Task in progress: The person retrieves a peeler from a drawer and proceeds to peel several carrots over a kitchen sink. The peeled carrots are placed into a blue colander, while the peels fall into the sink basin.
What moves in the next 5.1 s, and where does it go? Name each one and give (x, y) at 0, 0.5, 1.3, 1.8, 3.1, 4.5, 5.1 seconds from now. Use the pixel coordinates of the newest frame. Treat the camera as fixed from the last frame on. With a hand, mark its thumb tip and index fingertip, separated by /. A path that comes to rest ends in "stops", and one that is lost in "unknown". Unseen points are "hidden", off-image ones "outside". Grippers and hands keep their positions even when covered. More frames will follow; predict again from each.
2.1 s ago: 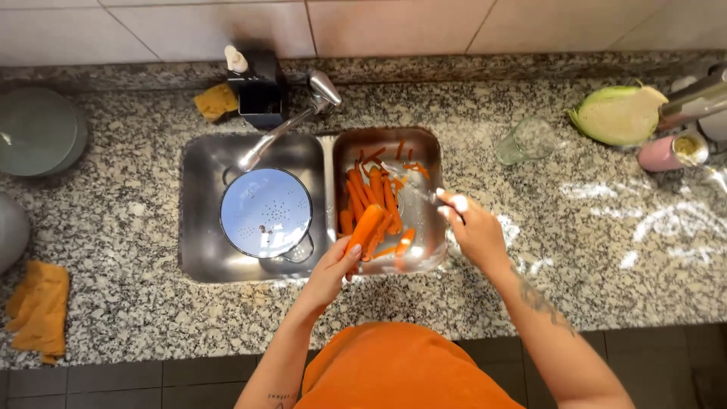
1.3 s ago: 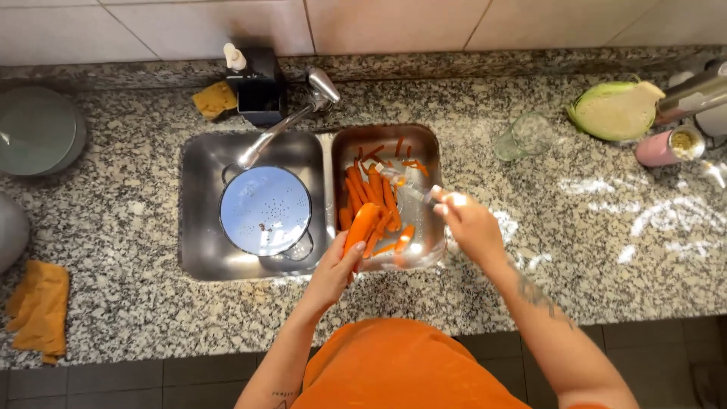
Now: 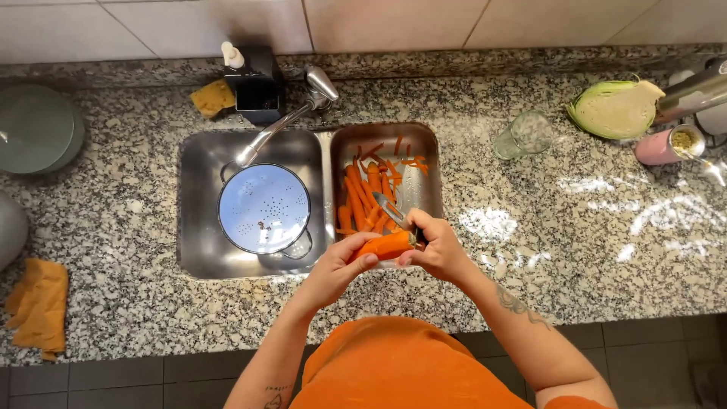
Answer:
knife-shaped peeler with black handle: (402, 220) (394, 220) (409, 221) (416, 221) (413, 232) (414, 212) (409, 210)
short carrot: (383, 247) (373, 239) (414, 196) (276, 210) (266, 205) stops
medium tapered carrot: hidden hidden hidden hidden (378, 223) (383, 213) (390, 236)
left hand: (377, 254)/(390, 239) (371, 245)/(378, 233) (365, 239)/(364, 223) (294, 217)/(284, 203) (364, 237)/(361, 221) (336, 233)/(321, 205) (395, 254)/(393, 223)
right hand: (395, 266)/(403, 235) (373, 223)/(379, 241) (418, 195)/(425, 198) (404, 239)/(416, 222) (416, 199)/(407, 225) (409, 196)/(393, 205) (396, 249)/(413, 230)

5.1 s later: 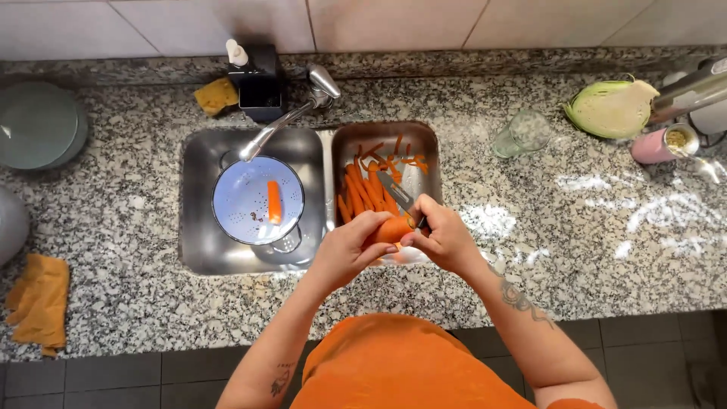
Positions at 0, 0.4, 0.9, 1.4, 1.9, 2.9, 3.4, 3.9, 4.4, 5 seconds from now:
knife-shaped peeler with black handle: (409, 206) (393, 210) (396, 214) (422, 195) (407, 229) (383, 238) (387, 219) (411, 173) (417, 171) (418, 173)
medium tapered carrot: (390, 231) (379, 235) (385, 229) (365, 213) (376, 215) (370, 213) (355, 214) (361, 216) stops
left hand: (395, 248)/(393, 218) (384, 252)/(386, 220) (394, 242)/(383, 218) (361, 225)/(347, 216) (360, 230)/(378, 230) (370, 245)/(363, 230) (362, 239)/(360, 233) (362, 238)/(366, 232) (364, 247)/(358, 238) (370, 241)/(364, 234)
right hand: (395, 243)/(412, 225) (385, 245)/(404, 230) (399, 222)/(396, 237) (436, 212)/(436, 199) (426, 243)/(421, 225) (408, 246)/(400, 232) (409, 227)/(406, 220) (424, 191)/(424, 180) (428, 186)/(426, 179) (430, 189)/(429, 177)

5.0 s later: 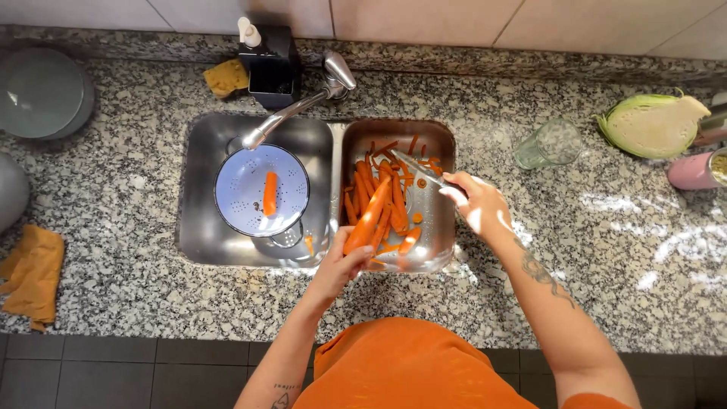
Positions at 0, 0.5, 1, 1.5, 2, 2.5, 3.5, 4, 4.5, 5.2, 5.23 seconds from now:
knife-shaped peeler with black handle: (433, 177) (401, 212) (385, 239) (406, 210) (435, 179) (423, 185) (430, 179) (400, 220) (429, 197) (404, 205) (418, 190)
right hand: (445, 195)/(445, 182) (423, 229)/(418, 217) (411, 248)/(403, 234) (427, 226)/(425, 214) (447, 200)/(448, 190) (434, 204)/(438, 194) (432, 206)/(437, 200) (425, 225)/(423, 218) (438, 211)/(440, 204) (430, 224)/(422, 211) (438, 212)/(434, 203)

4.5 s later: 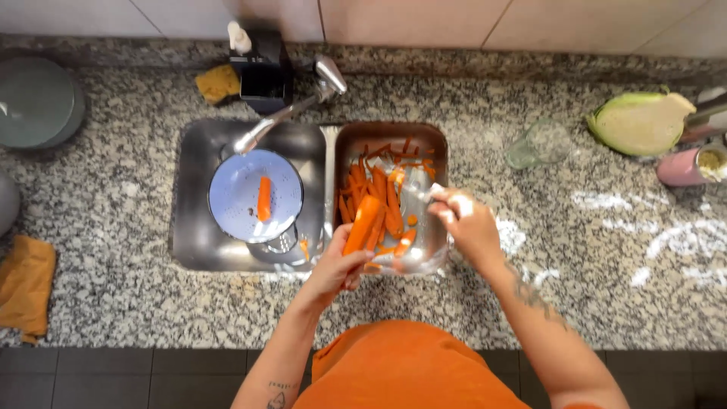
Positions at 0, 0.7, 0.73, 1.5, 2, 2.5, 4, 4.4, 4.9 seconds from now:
knife-shaped peeler with black handle: (424, 194) (399, 203) (413, 188) (431, 178) (386, 219) (423, 176) (409, 187) (414, 190) (440, 171)
medium tapered carrot: (362, 228) (361, 222) (362, 219) (369, 223) (361, 222) (363, 220) (369, 216) stops
left hand: (374, 249)/(369, 228) (369, 236)/(365, 230) (369, 236)/(365, 231) (364, 233)/(372, 226) (353, 225)/(370, 231) (362, 231)/(372, 227) (357, 224)/(373, 217) (378, 233)/(383, 224) (373, 235)/(374, 224)
right hand: (432, 208)/(435, 201) (425, 221)/(417, 208) (432, 209)/(429, 200) (427, 205)/(435, 203) (411, 231)/(410, 215) (437, 199)/(436, 188) (433, 213)/(430, 198) (437, 213)/(431, 203) (449, 195)/(449, 194)

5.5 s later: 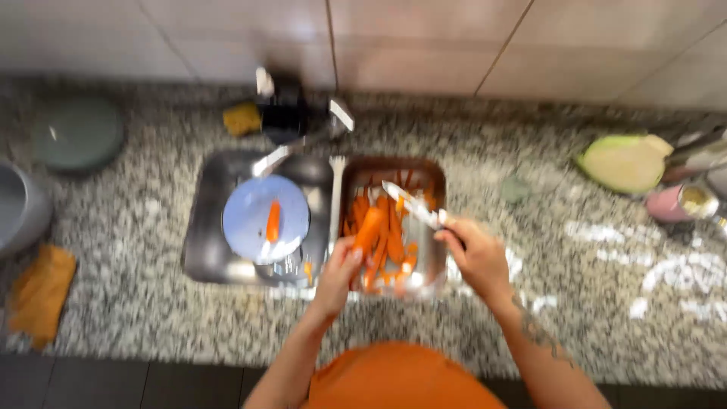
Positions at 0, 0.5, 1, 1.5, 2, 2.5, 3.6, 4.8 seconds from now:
knife-shaped peeler with black handle: (428, 216) (408, 221) (395, 236) (429, 199) (432, 209) (414, 248) (452, 237) (411, 232)
medium tapered carrot: (366, 236) (366, 244) (369, 241) (364, 246) (400, 235) (312, 204) (264, 211) (264, 211)
left hand: (358, 254)/(365, 246) (353, 250)/(370, 246) (361, 251)/(373, 250) (361, 254)/(374, 255) (380, 255)/(385, 254) (314, 210)/(318, 208) (401, 235)/(403, 225) (395, 232)/(382, 210)
right hand: (441, 237)/(443, 239) (427, 240)/(426, 228) (420, 250)/(415, 233) (440, 217)/(439, 209) (406, 223)/(413, 223) (400, 250)/(402, 242) (455, 255)/(456, 245) (411, 238)/(414, 251)

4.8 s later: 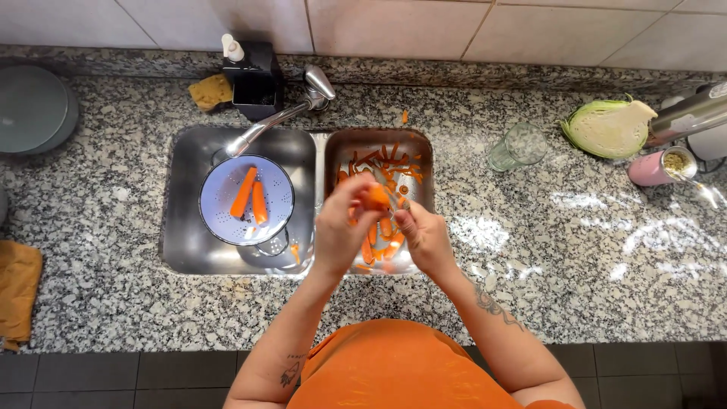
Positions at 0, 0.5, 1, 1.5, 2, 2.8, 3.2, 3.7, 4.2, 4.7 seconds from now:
knife-shaped peeler with black handle: (396, 207) (410, 185) (390, 193) (397, 206) (393, 193) (409, 178) (367, 240) (393, 201) (374, 205) (397, 177)
long thick carrot: (374, 199) (356, 204) (360, 230) (344, 211) (348, 222) (345, 217) (352, 216) (347, 222) (341, 216) (340, 213)
left hand: (380, 208)/(365, 186) (319, 200)/(320, 190) (358, 253)/(355, 228) (357, 240)/(350, 223) (362, 254)/(350, 230) (351, 255)/(346, 234) (353, 254)/(349, 225) (344, 240)/(346, 224) (346, 248)/(345, 229) (342, 241)/(346, 229)
right hand: (396, 213)/(400, 226) (405, 208)/(399, 202) (396, 195)/(391, 222) (405, 219)/(396, 201) (408, 212)/(403, 200) (418, 196)/(416, 188) (395, 249)/(384, 236) (411, 219)/(402, 210) (395, 217)/(386, 205) (415, 199)/(404, 191)

